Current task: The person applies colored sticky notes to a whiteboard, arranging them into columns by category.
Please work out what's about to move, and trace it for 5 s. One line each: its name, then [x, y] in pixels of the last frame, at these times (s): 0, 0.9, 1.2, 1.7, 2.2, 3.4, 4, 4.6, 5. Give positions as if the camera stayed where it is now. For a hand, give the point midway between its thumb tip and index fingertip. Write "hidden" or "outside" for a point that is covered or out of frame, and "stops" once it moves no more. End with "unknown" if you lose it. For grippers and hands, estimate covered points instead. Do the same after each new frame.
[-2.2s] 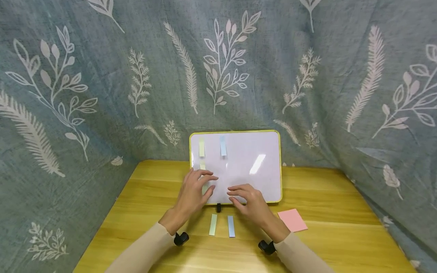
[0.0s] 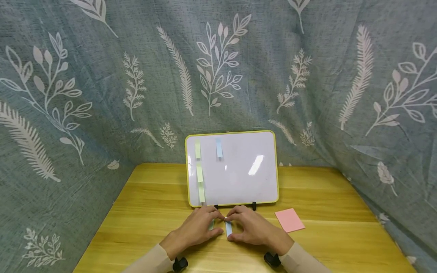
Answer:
light blue sticky note strip: [229, 228] [229, 224] [229, 224] [231, 218] [232, 210] [226, 178] [225, 169] [221, 166] [220, 166]
left hand: [229, 222] [231, 221] [232, 222] [232, 223] [232, 222] [232, 220] [221, 185] [213, 160] [216, 154]
right hand: [231, 225] [234, 219] [234, 217] [237, 209] [239, 199] [238, 181] [233, 172] [228, 171] [226, 171]

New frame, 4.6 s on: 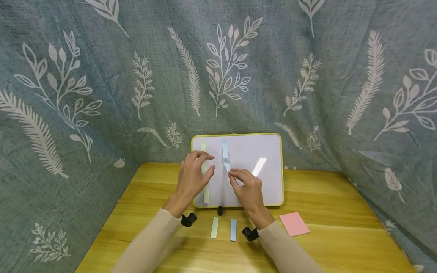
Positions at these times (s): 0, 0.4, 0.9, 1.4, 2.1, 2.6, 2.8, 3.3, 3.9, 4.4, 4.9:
left hand: [220, 162] [222, 155] [228, 151] [232, 149] [231, 147] [228, 147] [227, 148] [226, 157] [230, 176] [230, 195] [233, 214]
right hand: [234, 172] [232, 173] [232, 175] [232, 175] [232, 176] [233, 181] [235, 182] [241, 190] [241, 205] [239, 217] [236, 226]

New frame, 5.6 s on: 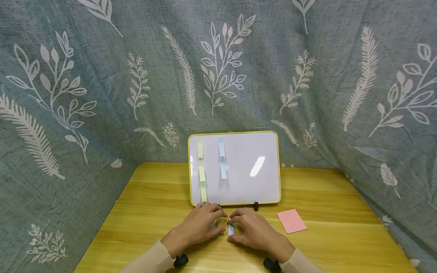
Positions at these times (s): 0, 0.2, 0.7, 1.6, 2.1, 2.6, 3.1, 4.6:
light blue sticky note strip: [231, 229] [231, 228] [232, 226] [232, 219] [236, 212] [243, 200] [239, 194] [225, 185]
left hand: [230, 219] [230, 220] [235, 224] [237, 224] [237, 223] [239, 225] [238, 225] [222, 193]
right hand: [233, 227] [234, 226] [236, 221] [238, 211] [243, 202] [250, 196] [248, 194] [233, 190]

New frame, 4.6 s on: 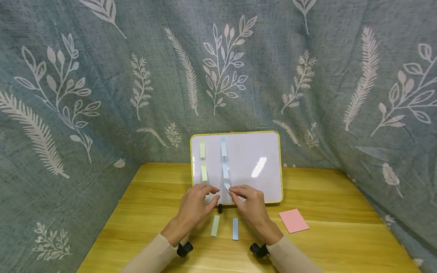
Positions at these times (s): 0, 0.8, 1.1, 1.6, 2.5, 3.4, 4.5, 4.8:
left hand: [224, 192] [223, 182] [223, 180] [225, 179] [230, 169] [229, 166] [229, 173] [230, 176]
right hand: [234, 190] [232, 189] [232, 188] [232, 189] [232, 191] [232, 192] [235, 196] [240, 198]

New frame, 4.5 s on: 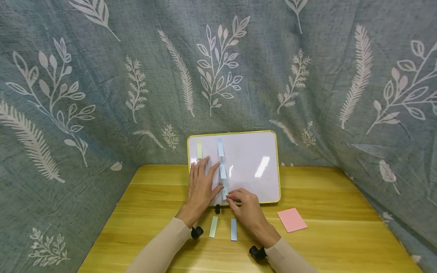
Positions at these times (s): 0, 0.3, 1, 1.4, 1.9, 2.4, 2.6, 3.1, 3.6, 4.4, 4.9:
pink square sticky note pad: [292, 220] [292, 220] [292, 220] [290, 220] [288, 221] [288, 220] [285, 222] [272, 225] [263, 226] stops
single pink square sticky note: [292, 220] [292, 220] [292, 220] [290, 220] [288, 221] [288, 220] [285, 222] [272, 225] [263, 226] [261, 225] [261, 223]
left hand: [226, 173] [227, 177] [234, 188] [240, 198] [247, 210] [255, 217] [259, 220] [264, 224] [261, 227] [260, 227] [259, 222]
right hand: [232, 196] [237, 199] [253, 205] [267, 207] [285, 213] [287, 221] [284, 222] [273, 224] [266, 225] stops

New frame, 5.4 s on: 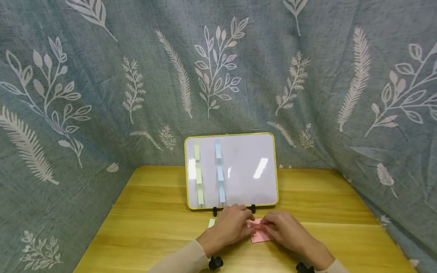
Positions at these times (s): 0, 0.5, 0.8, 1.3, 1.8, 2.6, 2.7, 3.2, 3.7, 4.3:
single pink square sticky note: [257, 224] [257, 223] [258, 221] [259, 217] [261, 215] [270, 200] [272, 194] [268, 176] [257, 160] [247, 148]
left hand: [258, 223] [258, 226] [257, 226] [258, 224] [259, 221] [259, 221] [260, 224] [260, 227] [256, 199] [233, 147]
right hand: [265, 224] [265, 221] [265, 217] [267, 211] [270, 208] [278, 195] [280, 191] [278, 178] [267, 166] [256, 153]

